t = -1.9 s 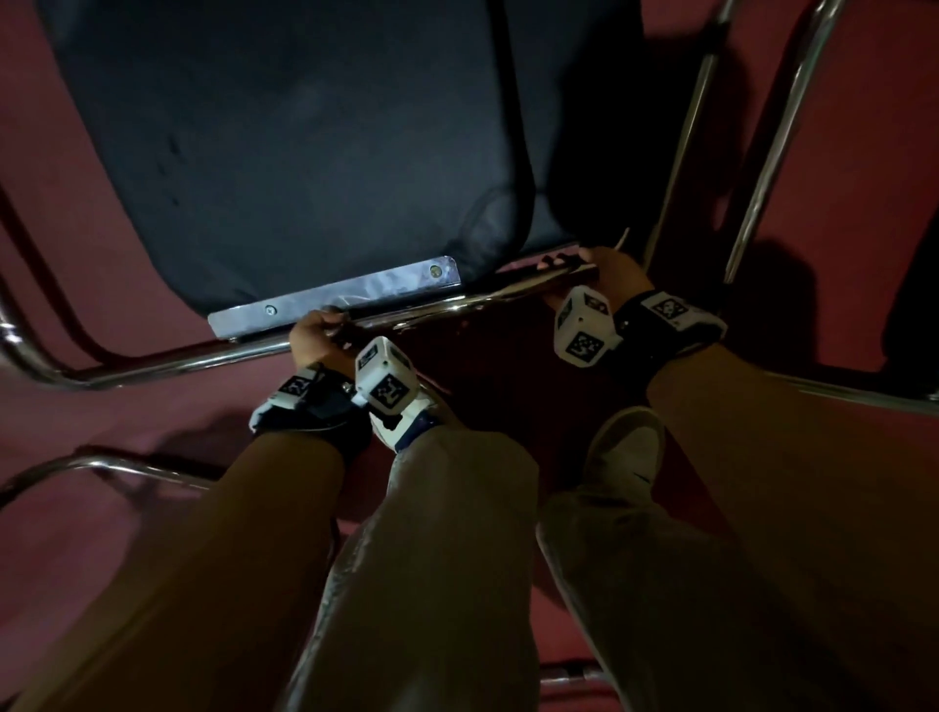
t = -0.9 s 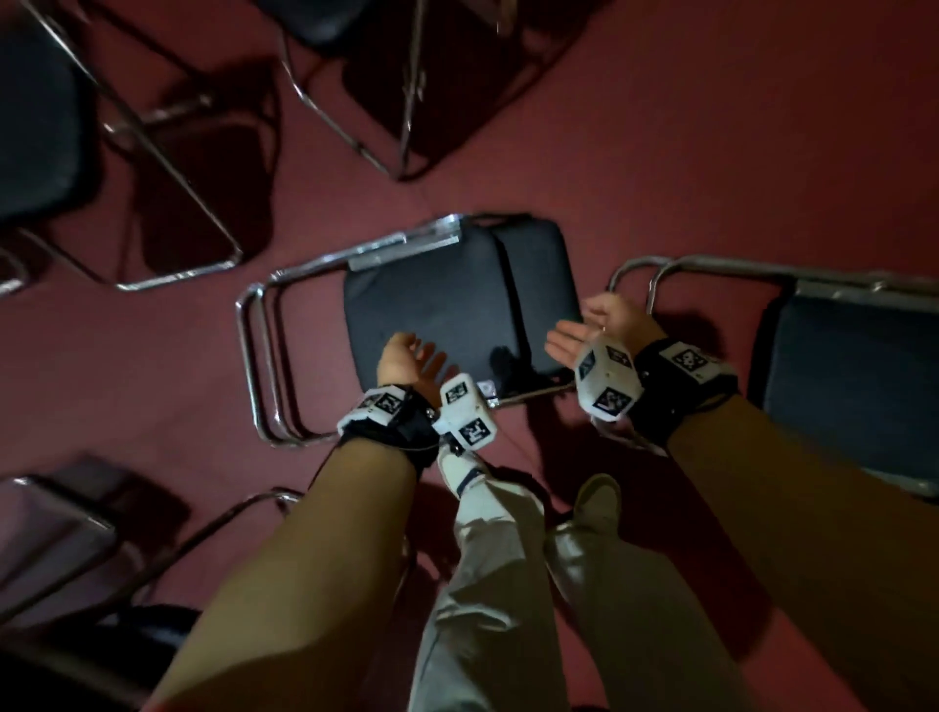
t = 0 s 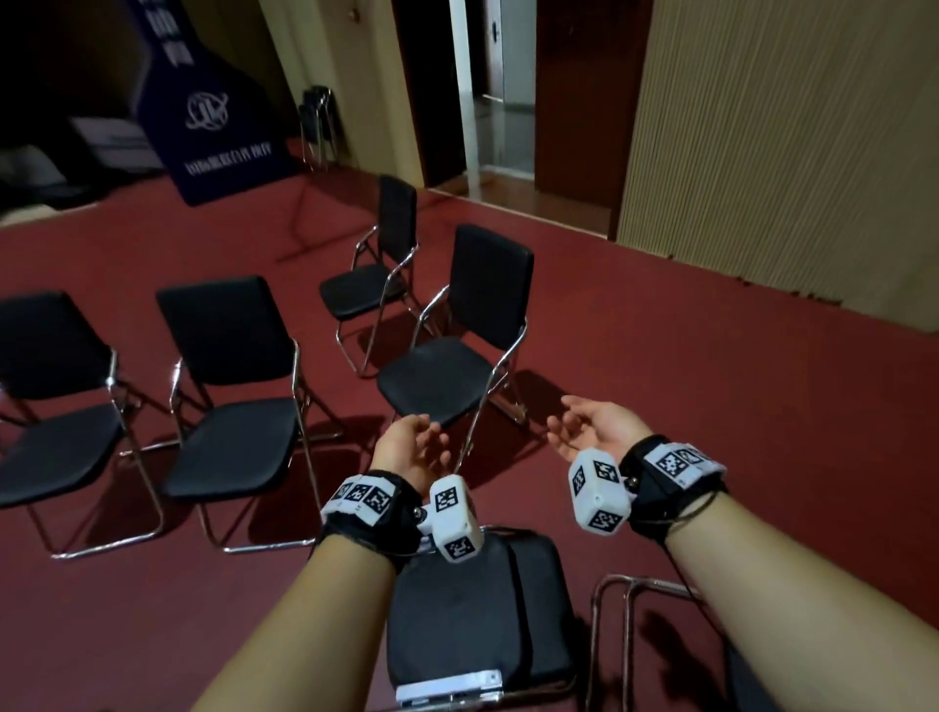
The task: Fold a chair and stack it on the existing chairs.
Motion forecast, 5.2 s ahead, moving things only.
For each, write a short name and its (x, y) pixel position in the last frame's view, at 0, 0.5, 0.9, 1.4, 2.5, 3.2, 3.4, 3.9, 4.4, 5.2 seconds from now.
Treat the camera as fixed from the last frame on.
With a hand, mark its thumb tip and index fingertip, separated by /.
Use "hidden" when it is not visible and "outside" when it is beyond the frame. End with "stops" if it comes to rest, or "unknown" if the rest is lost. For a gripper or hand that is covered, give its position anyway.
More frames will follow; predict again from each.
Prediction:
black folding chair with chrome frame: (462, 357) (462, 357) (462, 357) (462, 357) (462, 357) (462, 357) (468, 353) (451, 356) (440, 360) (428, 394)
left hand: (427, 424)/(432, 419) (403, 339)/(400, 342) (427, 304)/(427, 318) (504, 257)/(505, 263) (470, 219)/(469, 213) (481, 238)/(482, 234) (482, 242)/(484, 241) (479, 246)/(479, 248) (465, 263)/(447, 267) (383, 346)/(375, 349)
right hand: (569, 413)/(563, 405) (516, 345)/(506, 334) (531, 312)/(522, 303) (568, 257)/(565, 250) (520, 201)/(514, 201) (499, 227)/(496, 224) (498, 233)/(493, 237) (482, 240)/(475, 242) (457, 250)/(443, 254) (407, 332)/(402, 337)

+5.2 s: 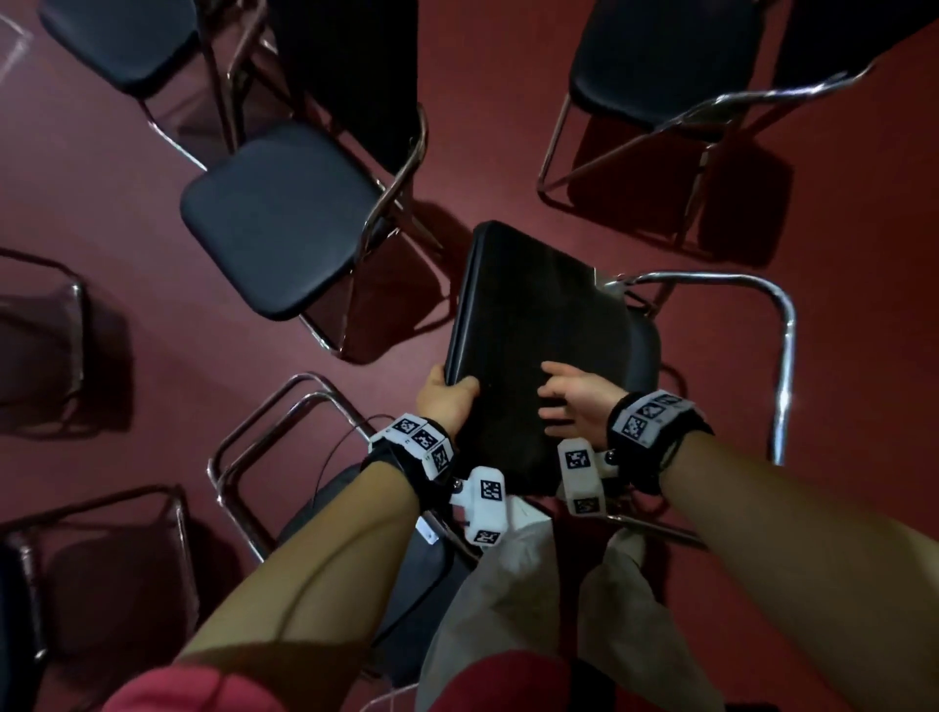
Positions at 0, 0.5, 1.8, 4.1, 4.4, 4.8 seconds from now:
black folding chair with chrome frame: (550, 352) (542, 367) (522, 356) (522, 361) (567, 336) (628, 325)
left hand: (472, 384)/(461, 367) (413, 379)/(406, 372) (432, 400)/(388, 387) (511, 468)/(497, 451) (529, 454)/(556, 445) (607, 461)/(607, 461)
right hand: (540, 393)/(539, 366) (507, 391)/(508, 374) (503, 429)/(512, 406) (721, 524)/(733, 522) (742, 556)/(738, 559) (780, 590)/(781, 603)

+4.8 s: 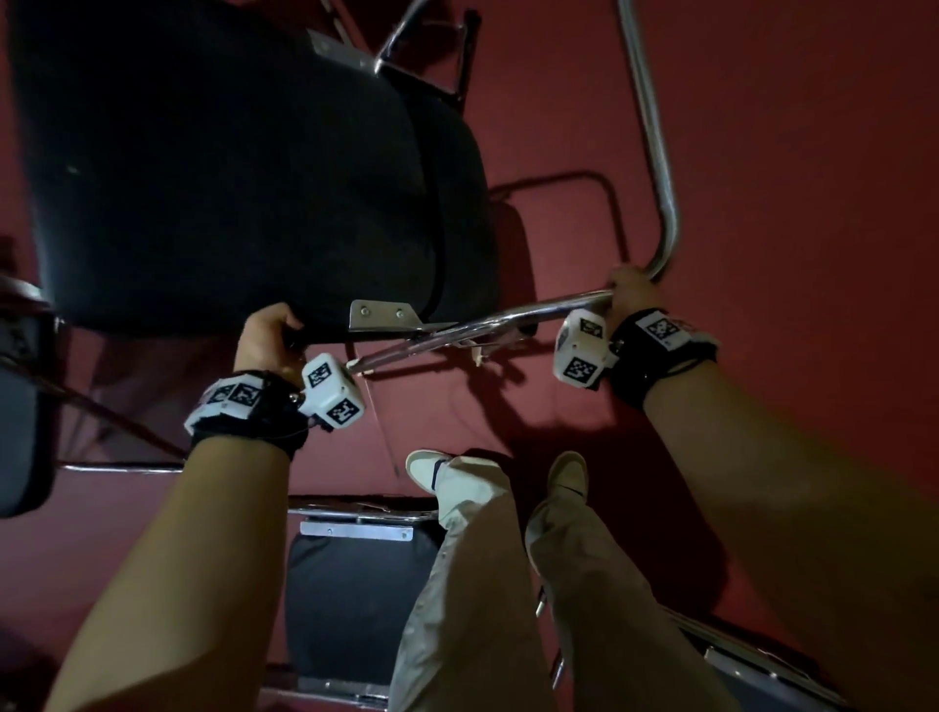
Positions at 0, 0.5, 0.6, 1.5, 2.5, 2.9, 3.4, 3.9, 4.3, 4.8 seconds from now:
black folding chair with chrome frame: (308, 191) (360, 132) (371, 122) (464, 2) outside outside (577, 21) (617, 91) (679, 183) (691, 297)
left hand: (307, 324)/(302, 325) (376, 295)/(306, 301) (397, 290)/(326, 290) (489, 131)/(376, 170) (559, 102)/(453, 104) (476, 54)/(443, 114) (462, 131)/(516, 202) (472, 190)/(513, 217) (520, 216)/(556, 259) (552, 346)/(581, 382)
right hand: (605, 275)/(609, 285) (614, 240)/(642, 244) (618, 235)/(639, 245) (680, 76)/(633, 125) (632, 11)/(613, 28) outside/(597, 12) (638, 6)/(594, 66) outside/(685, 60) (791, 166)/(747, 189) (787, 355)/(775, 342)

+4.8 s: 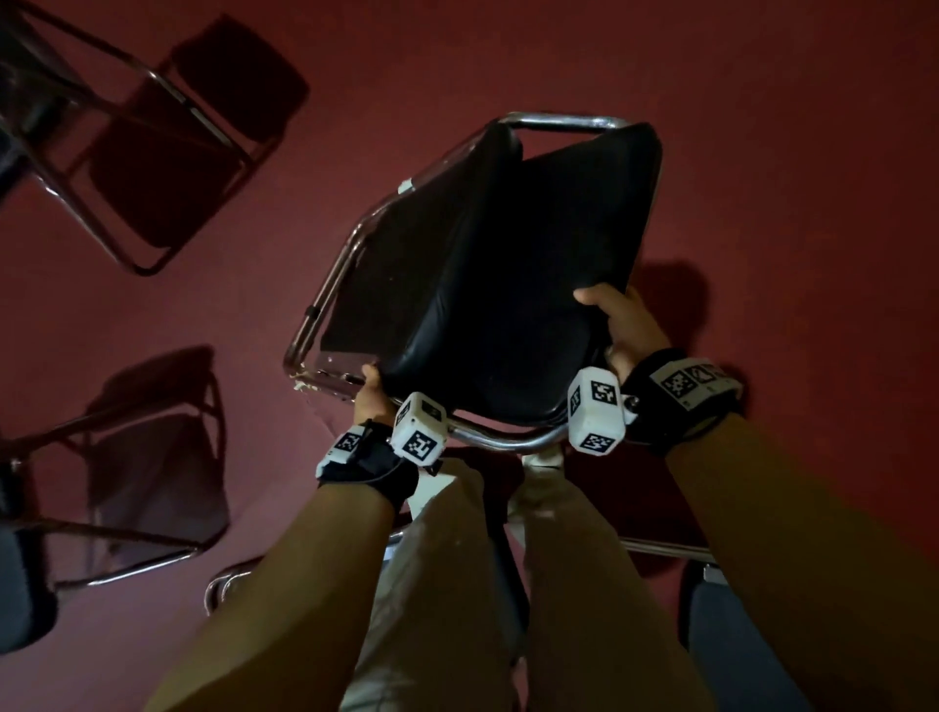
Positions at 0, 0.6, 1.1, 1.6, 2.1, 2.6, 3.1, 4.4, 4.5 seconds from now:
black folding chair with chrome frame: (484, 272) (433, 287) (450, 307) (505, 347) (519, 358) (518, 360) (437, 350) stops
left hand: (380, 355)/(420, 377) (355, 357)/(391, 369) (419, 412)/(442, 411) (465, 461)/(474, 464) (475, 462)/(482, 468) (487, 464)/(486, 463) (467, 454)/(459, 460) unknown
right hand: (572, 297)/(579, 284) (502, 317)/(507, 320) (524, 349)/(528, 359) (562, 416)/(561, 438) (556, 423)/(558, 444) (558, 423)/(559, 439) (531, 400)/(542, 405) unknown

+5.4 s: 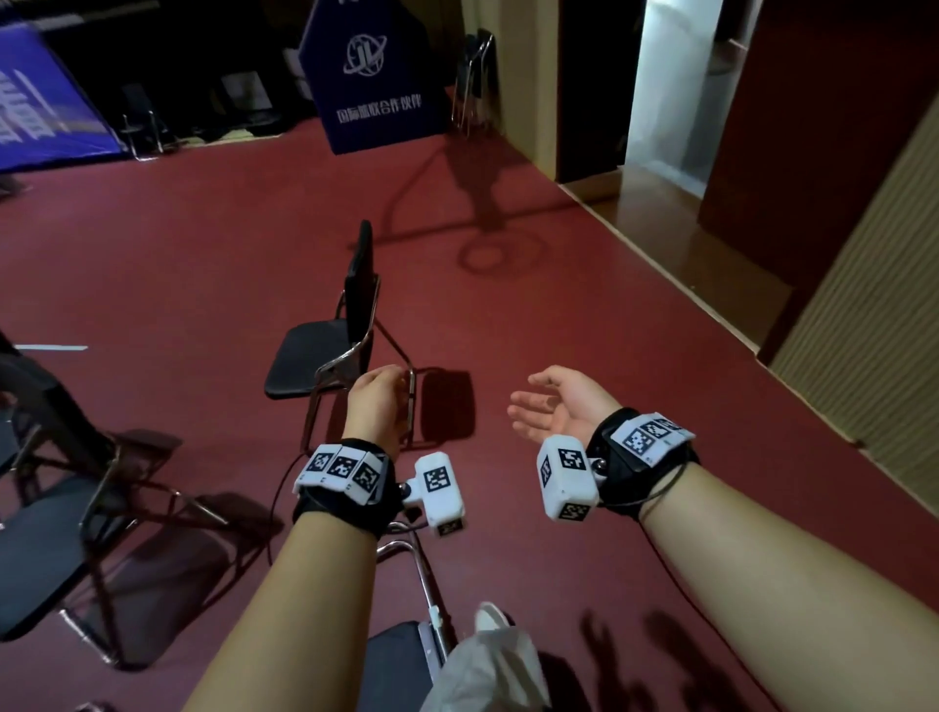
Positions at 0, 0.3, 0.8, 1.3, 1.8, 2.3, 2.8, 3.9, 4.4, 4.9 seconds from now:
black folding chair with chrome frame: (337, 345) (337, 345) (337, 345) (337, 345) (360, 337) (365, 342) (357, 343) (336, 358) (343, 380) (347, 396)
left hand: (403, 378)/(403, 378) (366, 334)/(370, 331) (299, 284)/(299, 280) (297, 267)/(299, 265) (302, 249)/(305, 250) (311, 241)/(313, 242) (294, 248)/(296, 248) (221, 321)/(221, 311) (218, 350)/(216, 349) (229, 370)/(220, 368)
right hand: (531, 383)/(528, 382) (462, 324)/(460, 325) (375, 260)/(375, 262) (350, 244)/(349, 244) (351, 241)/(349, 240) (352, 253)/(359, 260) (335, 257)/(340, 253) (259, 314)/(266, 312) (278, 346)/(286, 345) (284, 366)/(297, 363)

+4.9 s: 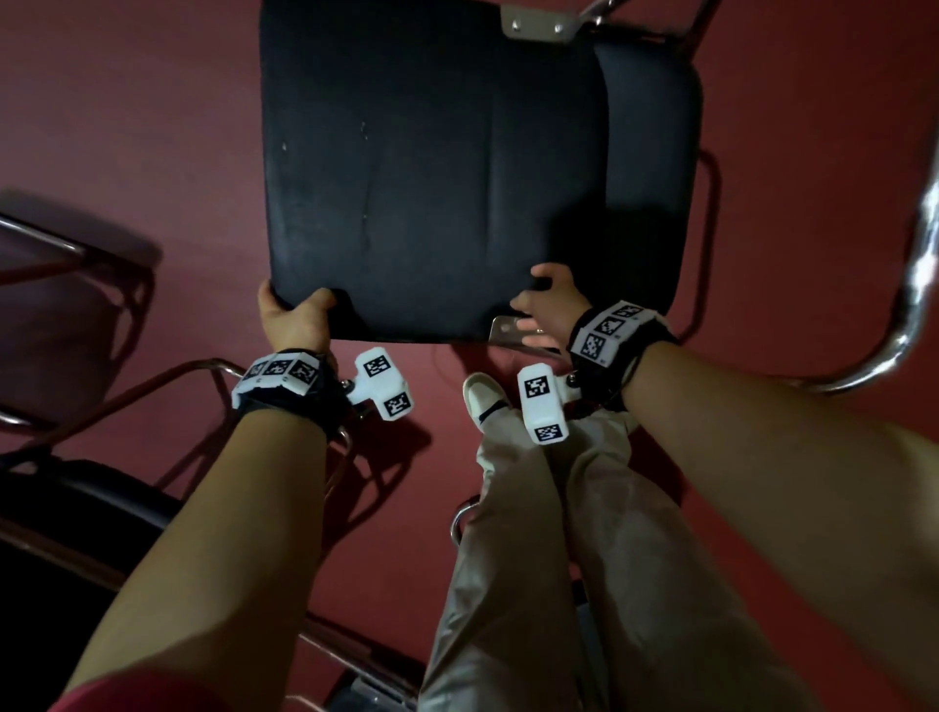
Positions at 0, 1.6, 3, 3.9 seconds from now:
black folding chair with chrome frame: (491, 183) (683, 229) (531, 218) (572, 148)
left hand: (335, 295)/(293, 272) (630, 261)/(650, 258) (476, 341)/(464, 331) (483, 297)/(500, 288)
right hand: (513, 303)/(529, 273) outside/(912, 265) (752, 349)/(743, 348) (816, 340)/(819, 347)

